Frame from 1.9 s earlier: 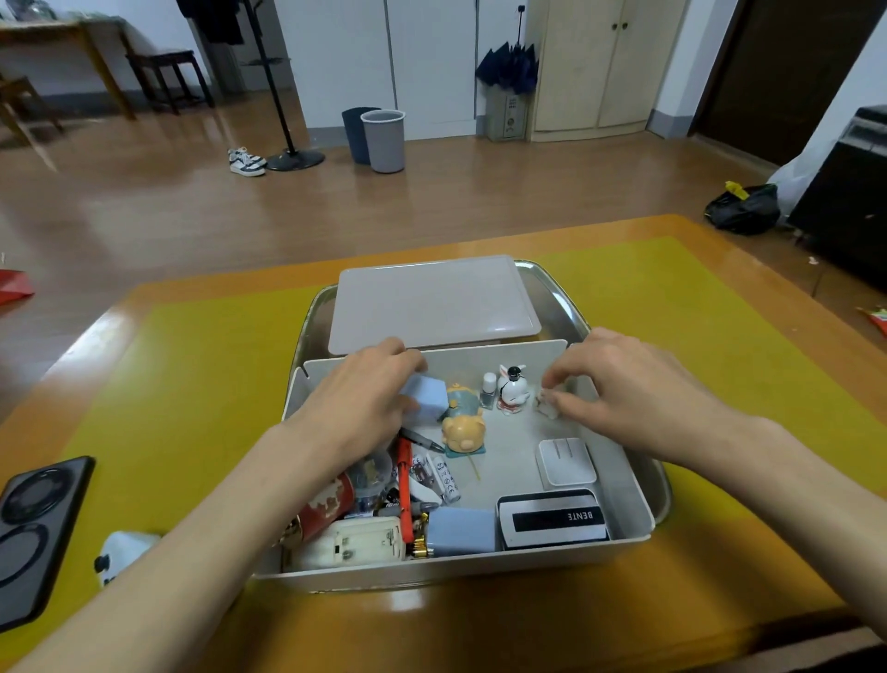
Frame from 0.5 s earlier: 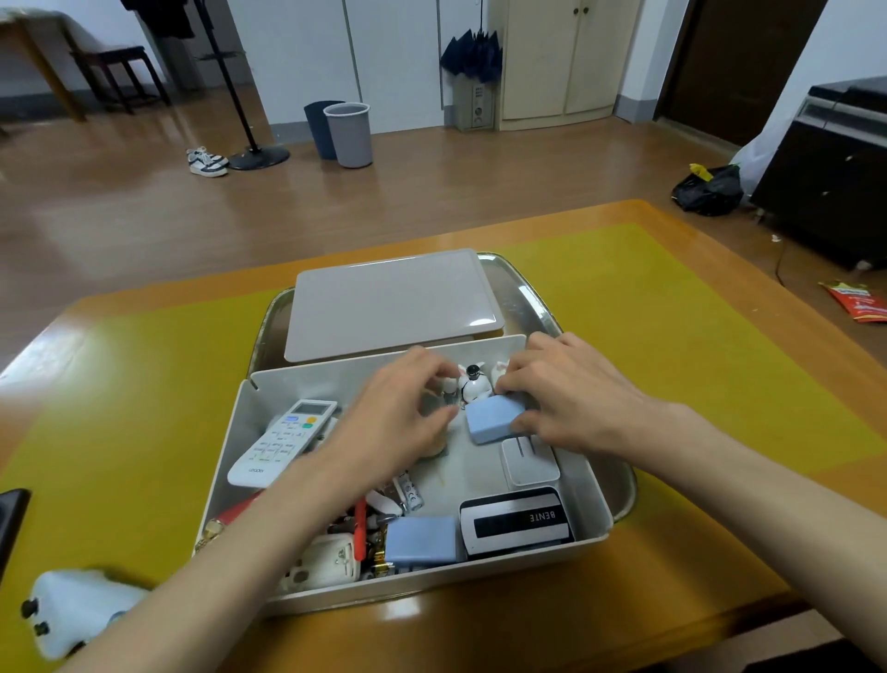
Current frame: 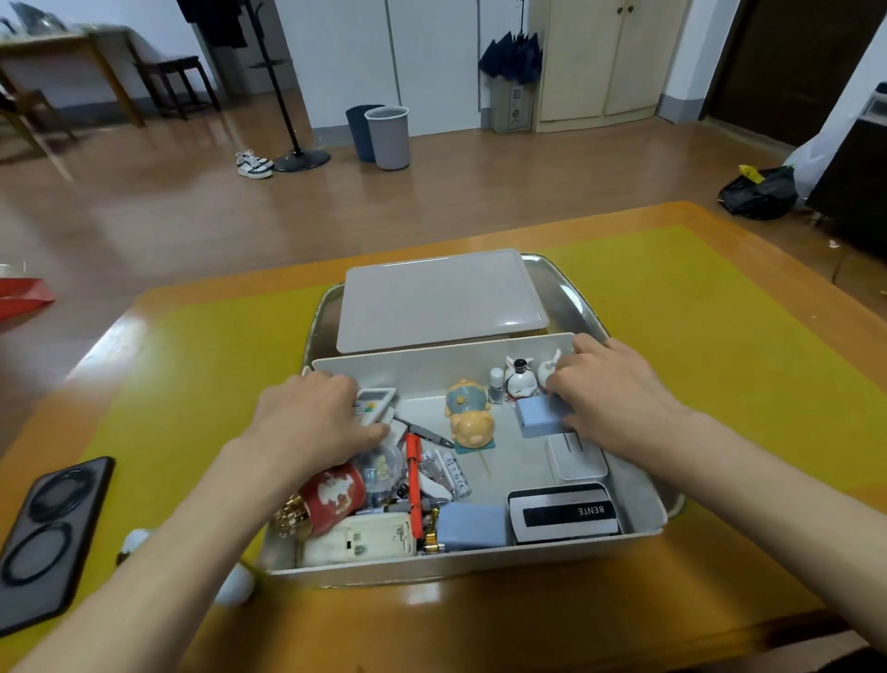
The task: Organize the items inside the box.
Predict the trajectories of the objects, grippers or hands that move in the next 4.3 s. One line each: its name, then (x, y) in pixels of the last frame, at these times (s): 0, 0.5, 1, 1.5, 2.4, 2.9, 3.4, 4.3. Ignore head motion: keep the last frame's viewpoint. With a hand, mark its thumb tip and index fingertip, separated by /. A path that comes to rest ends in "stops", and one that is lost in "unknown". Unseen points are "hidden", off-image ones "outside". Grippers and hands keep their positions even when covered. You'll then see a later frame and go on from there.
light blue box: (471, 526) (471, 526) (461, 516) (542, 402) stops
white remote control: (366, 411) (407, 403) (408, 410) (354, 420) (410, 415) (378, 428) stops
white square charger: (575, 459) (575, 459) (575, 459) (575, 459) (566, 460) (572, 453) (565, 451) (558, 441)
left hand: (388, 418)/(348, 409) (406, 413)/(395, 393) (408, 416)/(405, 391) (465, 423)/(461, 413) (406, 422)/(407, 392) (496, 431)/(484, 426) (542, 526)/(520, 487) (500, 458)/(488, 459)
right hand: (569, 394)/(554, 384) (484, 468)/(496, 454) (466, 529)/(474, 496) (541, 413)/(547, 390) (574, 468)/(569, 452) (589, 478)/(583, 436) (589, 449)/(567, 430) (590, 449)/(597, 437)

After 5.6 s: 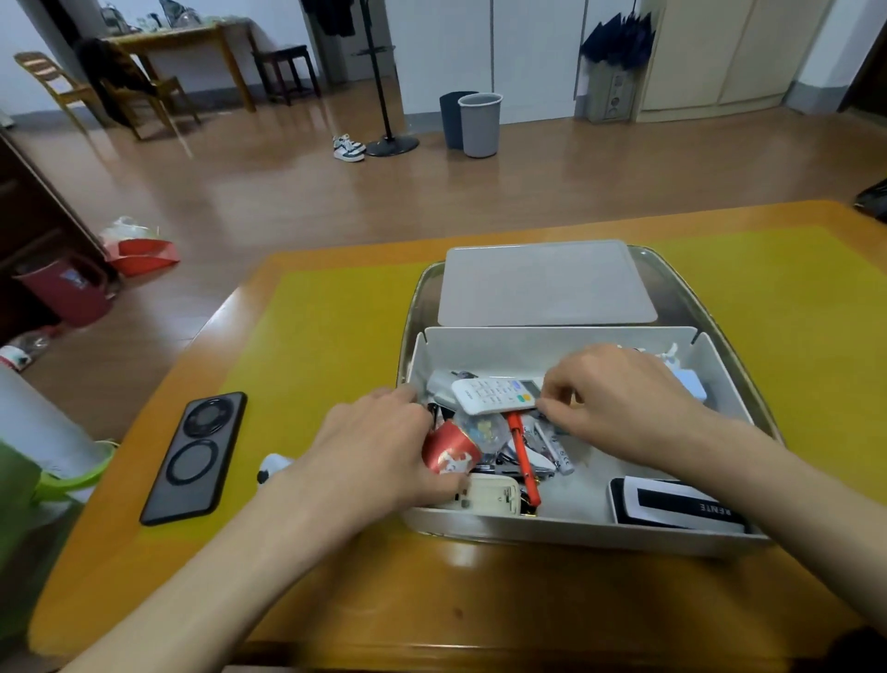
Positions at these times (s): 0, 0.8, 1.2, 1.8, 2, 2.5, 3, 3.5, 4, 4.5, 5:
white remote control: (495, 395) (522, 391) (520, 391) (532, 376) (573, 383) (675, 443) (638, 463) (633, 464) (634, 456) stops
red toothpick holder with gold lid: (449, 451) (654, 408) (630, 412) (632, 431) (631, 420) stops
black and silver BENTE case: (679, 505) (679, 505) (679, 505) (679, 505) (679, 505) (679, 505) (679, 505) (670, 504) (659, 471) (657, 473) (675, 474)
cream remote control: (485, 495) (485, 495) (485, 495) (485, 495) (485, 495) (485, 495) (485, 495) (485, 495) (485, 495) (481, 492) (498, 477)
left hand: (475, 473)/(419, 444) (518, 382)/(518, 342) (517, 399)/(504, 378) (518, 403)/(519, 343) (557, 416)/(566, 343) (594, 446)/(587, 418) (603, 456)/(582, 446) (604, 456)/(583, 444) (487, 428)/(468, 415) (463, 502)/(453, 470) (470, 493)/(471, 464)
right hand: (546, 395)/(564, 406) (645, 438)/(633, 381) (614, 438)/(636, 392) (616, 439)/(606, 366) (591, 405)/(586, 346) (710, 435)/(717, 418) (693, 465)/(698, 463) (690, 512)/(718, 486) (674, 486)/(682, 447) (667, 470)/(687, 444) (699, 471)/(702, 451)

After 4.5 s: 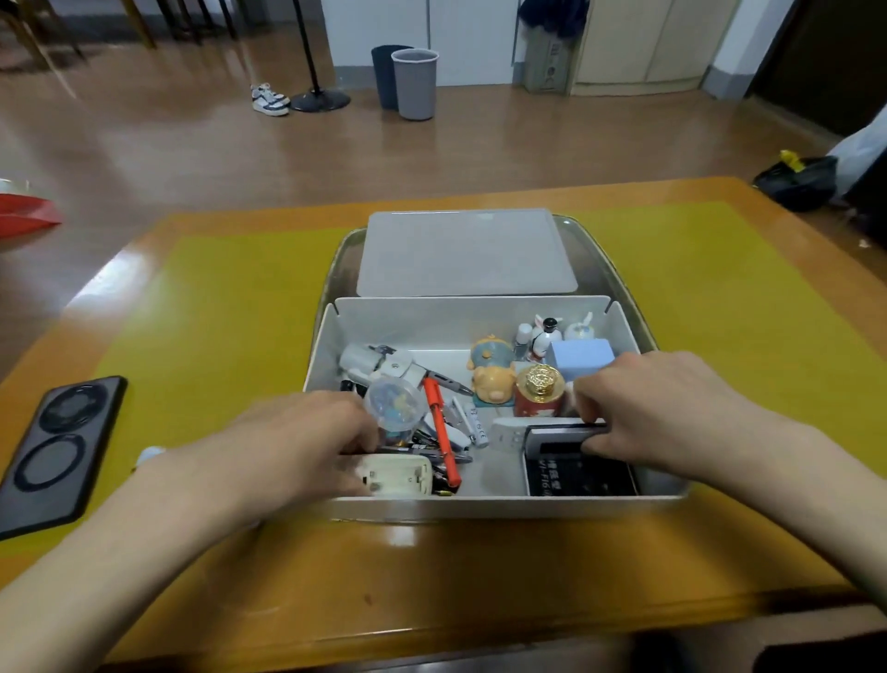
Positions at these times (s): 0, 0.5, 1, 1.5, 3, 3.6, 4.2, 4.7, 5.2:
black and silver BENTE case: (568, 441) (584, 441) (592, 433) (580, 437) (621, 439) (581, 486) (592, 489) stops
cream remote control: (385, 476) (391, 460) (578, 459) (578, 474) (572, 459) stops
left hand: (372, 486)/(362, 453) (376, 477)/(377, 446) (554, 476)/(560, 453) (553, 472)/(522, 452) (562, 483)/(508, 449) (549, 466)/(553, 442) (536, 440)/(541, 423) (498, 434)/(492, 428) (415, 371)/(415, 341)
right hand: (578, 438)/(596, 412) (606, 437)/(609, 418) (606, 434)/(600, 418) (615, 432)/(612, 421) (655, 445)/(660, 430) (608, 493)/(608, 465) (600, 435)/(616, 443) (576, 445)/(601, 436) (513, 404)/(545, 404)

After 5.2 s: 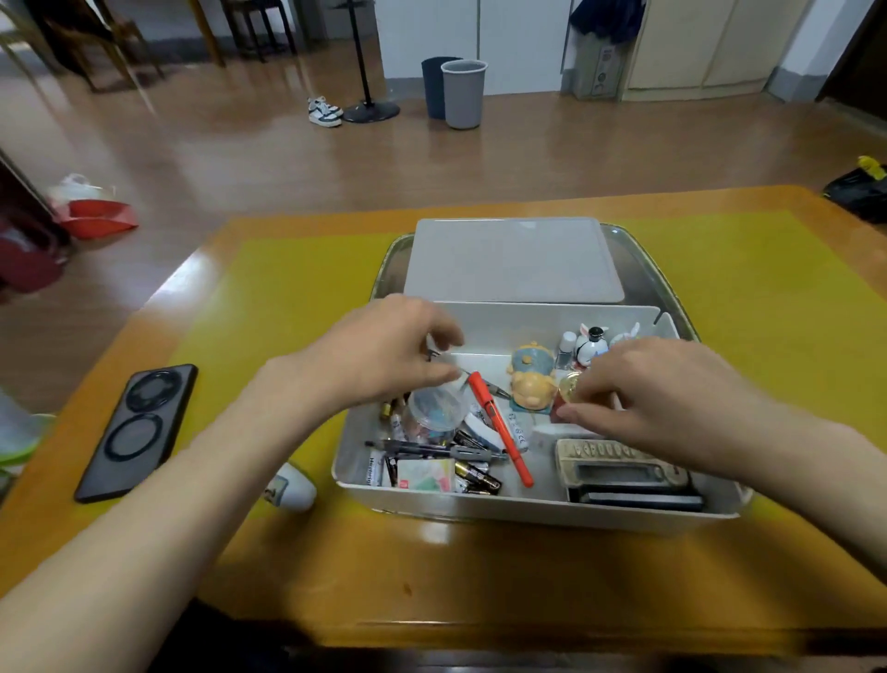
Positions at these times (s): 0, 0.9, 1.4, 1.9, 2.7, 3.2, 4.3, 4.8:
red pen: (499, 427) (467, 429) (512, 423) (498, 385) (477, 405) (484, 489) (540, 497) (540, 497)
clear round container of pins: (435, 411) (480, 334) (487, 357) stops
white and grey plastic holder: (432, 365) (432, 365) (432, 365) (432, 365) (432, 365) (432, 365) (442, 381) (603, 388)
pastel eraser: (425, 476) (425, 476) (425, 476) (433, 476) (434, 402) (437, 432) (453, 479) (453, 479)
grey and black gel pen: (437, 450) (437, 450) (437, 450) (446, 455) (458, 425) (465, 409) (419, 458) (419, 458)
left hand: (460, 372)/(461, 344) (493, 357)/(485, 294) (490, 361)/(486, 322) (444, 478)/(428, 458) (449, 401)/(438, 398) (432, 423)/(448, 396) (431, 400)/(438, 361) (607, 432)/(603, 366)
right hand: (556, 409)/(588, 412) (501, 442)/(489, 416) (555, 435)/(539, 425) (518, 421)/(544, 414) (502, 440)/(506, 421) (491, 478)/(542, 483) (587, 350)/(598, 363) (595, 426)/(594, 376)

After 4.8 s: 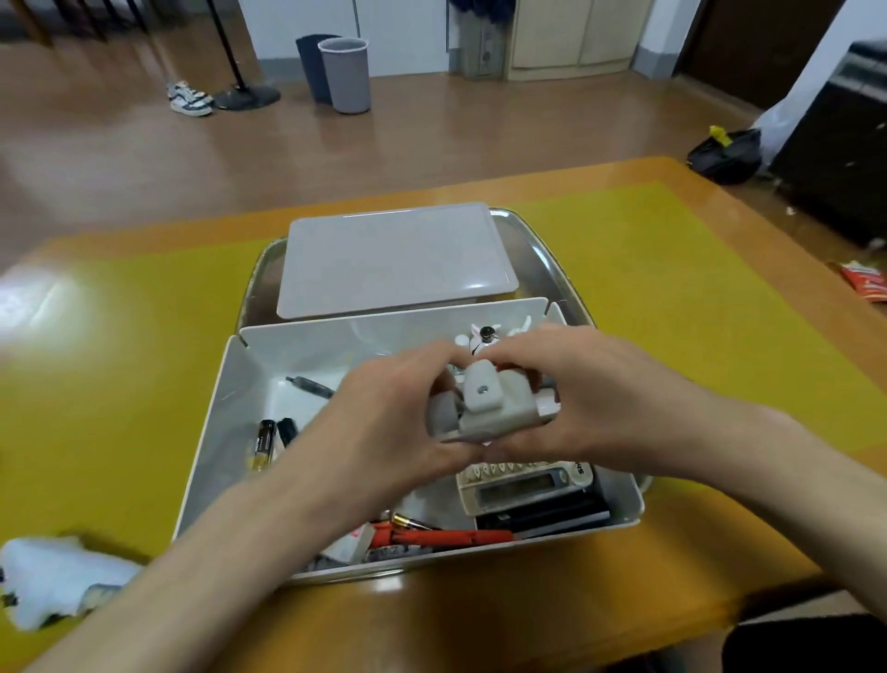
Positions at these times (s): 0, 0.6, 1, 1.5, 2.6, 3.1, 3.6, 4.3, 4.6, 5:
clear round container of pins: (379, 378) (384, 377) (380, 374) (490, 386) hidden (555, 403) stops
white and grey plastic holder: (492, 402) (530, 468) (538, 485) (527, 491) stops
grey and black gel pen: (300, 516) (300, 516) (300, 516) hidden (323, 515) (277, 553) (213, 605) stops
clear and black gel pen: (313, 387) (313, 387) (313, 387) (313, 387) (313, 387) (279, 356) (345, 547) (345, 558) stops
black and gold battery: hidden hidden hidden hidden hidden hidden (340, 503) (340, 503) (333, 501) (326, 421)
left hand: (498, 457)/(486, 380) (398, 393)/(394, 343) (400, 391)/(394, 341) (506, 433)/(499, 323) (315, 512)/(335, 492) (316, 526)/(304, 547) (297, 450)/(316, 437) (303, 479)/(303, 473) (312, 484)/(308, 460) (323, 480)/(311, 450)
right hand: (481, 458)/(478, 393) (564, 528)/(547, 448) (546, 469)/(535, 428) (497, 357)/(495, 378) (346, 380)/(352, 385) (340, 377)/(344, 368) (392, 537)/(383, 518) (344, 466)/(349, 469) (341, 485)/(345, 473) (377, 433)/(365, 416)

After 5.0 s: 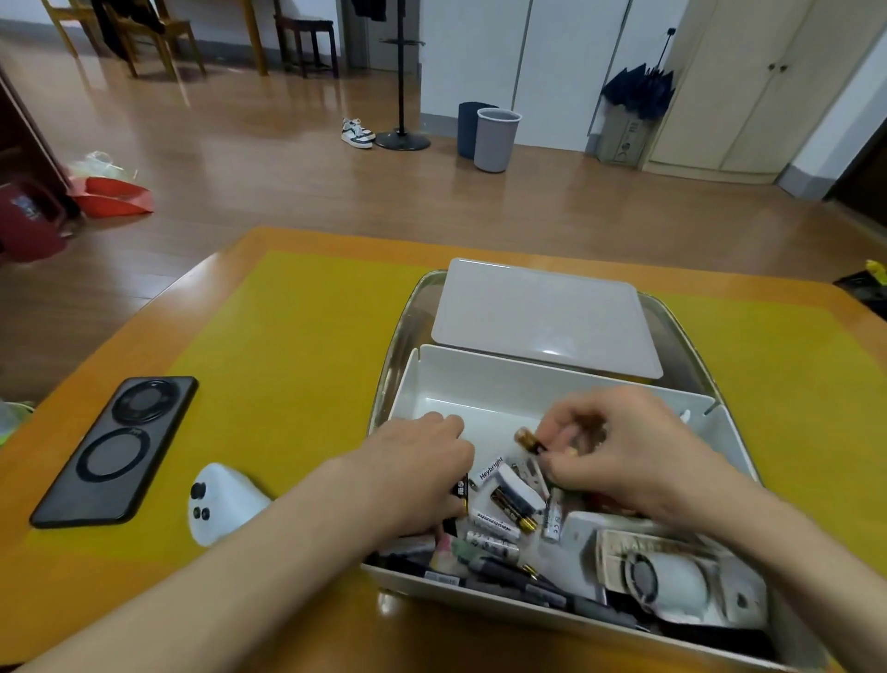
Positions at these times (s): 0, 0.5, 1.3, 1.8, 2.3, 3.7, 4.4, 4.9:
black and gold battery: (531, 443) (557, 415) (475, 425) stops
black and gold battery: (462, 493) (455, 432) (455, 426) stops
black and gold battery: (513, 509) (513, 509) (513, 509) (505, 502) (507, 463) (555, 486) (502, 425) (484, 432)
black and gold battery: hidden hidden hidden hidden hidden (423, 506) (426, 519) (351, 451)
left hand: (466, 496)/(457, 465) (467, 442)/(454, 403) (424, 421)/(440, 423) (413, 474)/(437, 467) (436, 486)/(436, 477) (501, 422)/(527, 423) (417, 507)/(431, 496) (408, 427)/(427, 414)
right hand: (546, 467)/(536, 448) (565, 432)/(550, 419) (497, 438)/(479, 442) (522, 479)/(508, 472) (522, 477)/(520, 466) (573, 500)/(573, 490) (497, 414)/(515, 422) (522, 387)/(527, 410)

